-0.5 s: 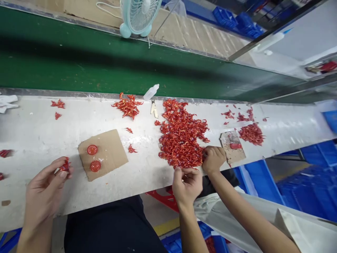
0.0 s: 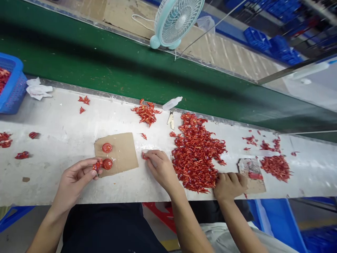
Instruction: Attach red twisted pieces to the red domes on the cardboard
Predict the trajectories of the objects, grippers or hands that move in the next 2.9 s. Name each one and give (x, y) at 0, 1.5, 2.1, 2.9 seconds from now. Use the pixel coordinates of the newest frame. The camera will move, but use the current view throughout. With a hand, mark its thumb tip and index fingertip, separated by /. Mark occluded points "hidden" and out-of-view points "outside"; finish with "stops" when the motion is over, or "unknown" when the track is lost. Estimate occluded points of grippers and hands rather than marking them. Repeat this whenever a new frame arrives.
red ornament assembly: (97, 165) (95, 162) (90, 161) (99, 166)
small red twisted piece: (144, 155) (114, 148) (111, 150) (108, 163)
right hand: (150, 159)/(143, 156) (107, 148)/(111, 151) (103, 149)/(106, 154) (104, 163)/(103, 164)

